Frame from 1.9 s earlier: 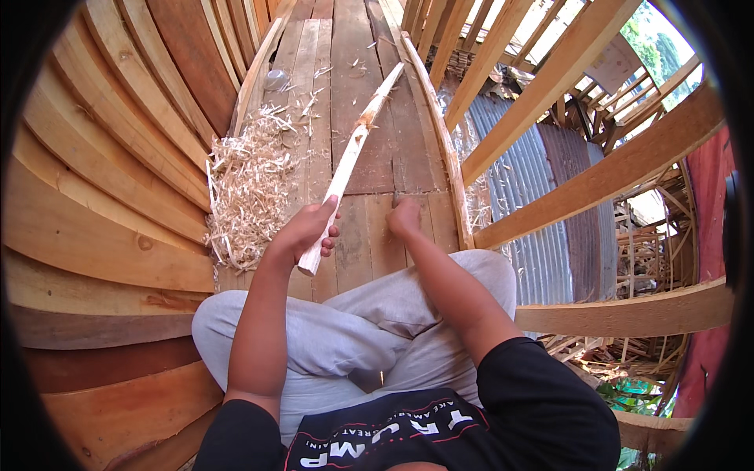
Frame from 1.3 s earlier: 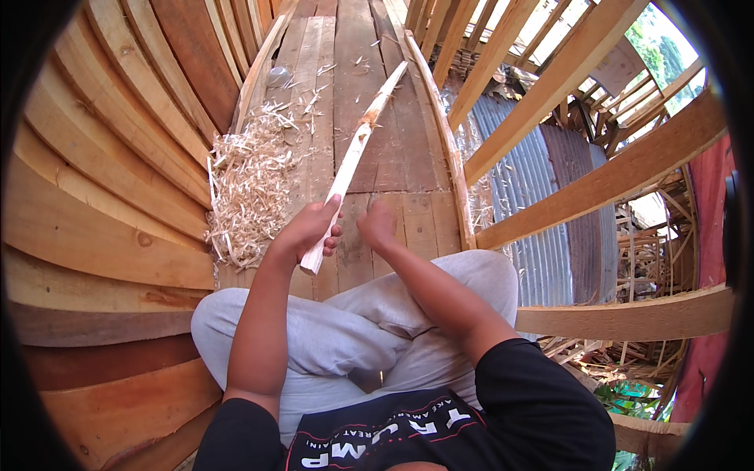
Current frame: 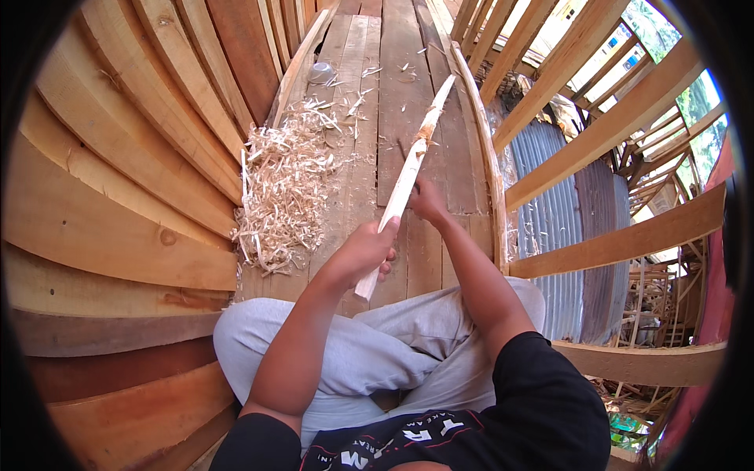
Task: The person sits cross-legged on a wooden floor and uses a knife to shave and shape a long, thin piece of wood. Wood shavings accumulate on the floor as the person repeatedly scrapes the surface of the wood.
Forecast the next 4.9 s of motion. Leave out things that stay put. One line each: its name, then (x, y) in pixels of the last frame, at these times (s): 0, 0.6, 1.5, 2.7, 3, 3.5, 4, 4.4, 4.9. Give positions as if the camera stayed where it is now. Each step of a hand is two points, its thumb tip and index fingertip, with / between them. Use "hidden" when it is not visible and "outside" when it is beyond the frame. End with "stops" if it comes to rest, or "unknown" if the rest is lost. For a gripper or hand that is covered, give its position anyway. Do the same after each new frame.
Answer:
knife with dark handle: (404, 155) (478, 160) (418, 159) (419, 162) (417, 162) (423, 172) (425, 163) (413, 164) (414, 176)
left hand: (399, 216)/(395, 239) (385, 216)/(390, 233) (389, 236)/(391, 249) (384, 232)/(380, 242) (384, 232)/(379, 241) (382, 236)/(379, 250) (378, 233)/(373, 241) (378, 233)/(376, 242) (380, 233)/(379, 247)
right hand: (410, 189)/(406, 183) (468, 173)/(468, 172) (424, 176)/(432, 180) (420, 170)/(433, 196) (417, 167)/(429, 194) (422, 162)/(441, 190) (427, 170)/(426, 188) (423, 181)/(428, 184) (426, 194)/(428, 192)

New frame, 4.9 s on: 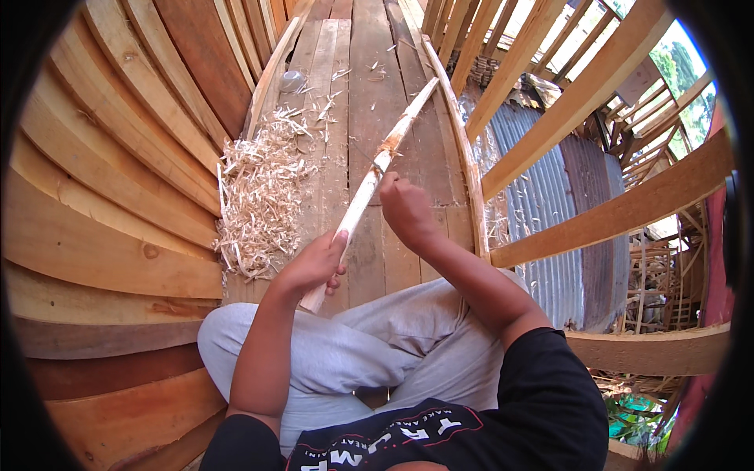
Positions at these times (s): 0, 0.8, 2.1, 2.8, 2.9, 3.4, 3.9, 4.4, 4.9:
knife with dark handle: (382, 173) (380, 181) (355, 201) (365, 183) (350, 205) (349, 202) (351, 198) (362, 172) (379, 166)
left hand: (346, 232)/(350, 246) (352, 233)/(356, 239) (338, 222)/(345, 250) (340, 222)/(350, 250) (338, 221)/(346, 249) (336, 222)/(343, 249) (335, 224)/(341, 253) (334, 225)/(343, 261) (342, 232)/(347, 255)
right hand: (396, 189)/(397, 187) (396, 192)/(405, 210) (383, 189)/(391, 208) (389, 182)/(396, 203) (381, 192)/(391, 214) (382, 186)/(390, 208) (382, 185)/(389, 205) (389, 174)/(394, 194) (401, 163)/(406, 182)

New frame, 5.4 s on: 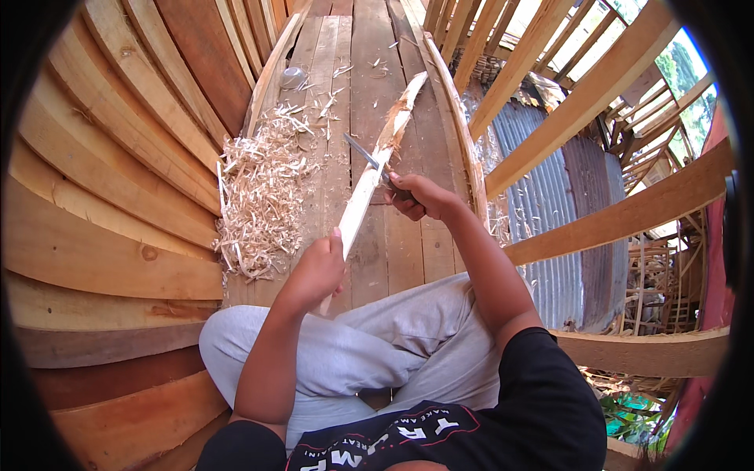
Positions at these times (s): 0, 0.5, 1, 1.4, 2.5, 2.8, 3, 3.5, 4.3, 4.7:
long pale wooden stick: (365, 187) (372, 183) (367, 179) (368, 180) (369, 179) (366, 179) (366, 176) (362, 173) (372, 174) (377, 175)
knife with dark handle: (379, 168) (383, 164) (383, 153) (390, 147) (379, 143) (374, 166) (372, 173) (356, 210) (380, 164) (382, 169)
left hand: (337, 230)/(343, 259) (339, 225)/(344, 258) (335, 221)/(342, 251) (338, 223)/(343, 253) (340, 224)/(341, 249) (333, 219)/(342, 247) (334, 215)/(350, 240) (339, 214)/(353, 235) (346, 218)/(363, 239) (349, 225)/(361, 245)
right hand: (392, 174)/(401, 200) (396, 175)/(396, 194) (399, 158)/(393, 177) (399, 153)/(402, 168) (397, 138)/(390, 166) (385, 182)/(388, 182) (388, 188)/(395, 195) (378, 196)/(387, 214) (406, 162)/(408, 180) (406, 164)/(409, 182)

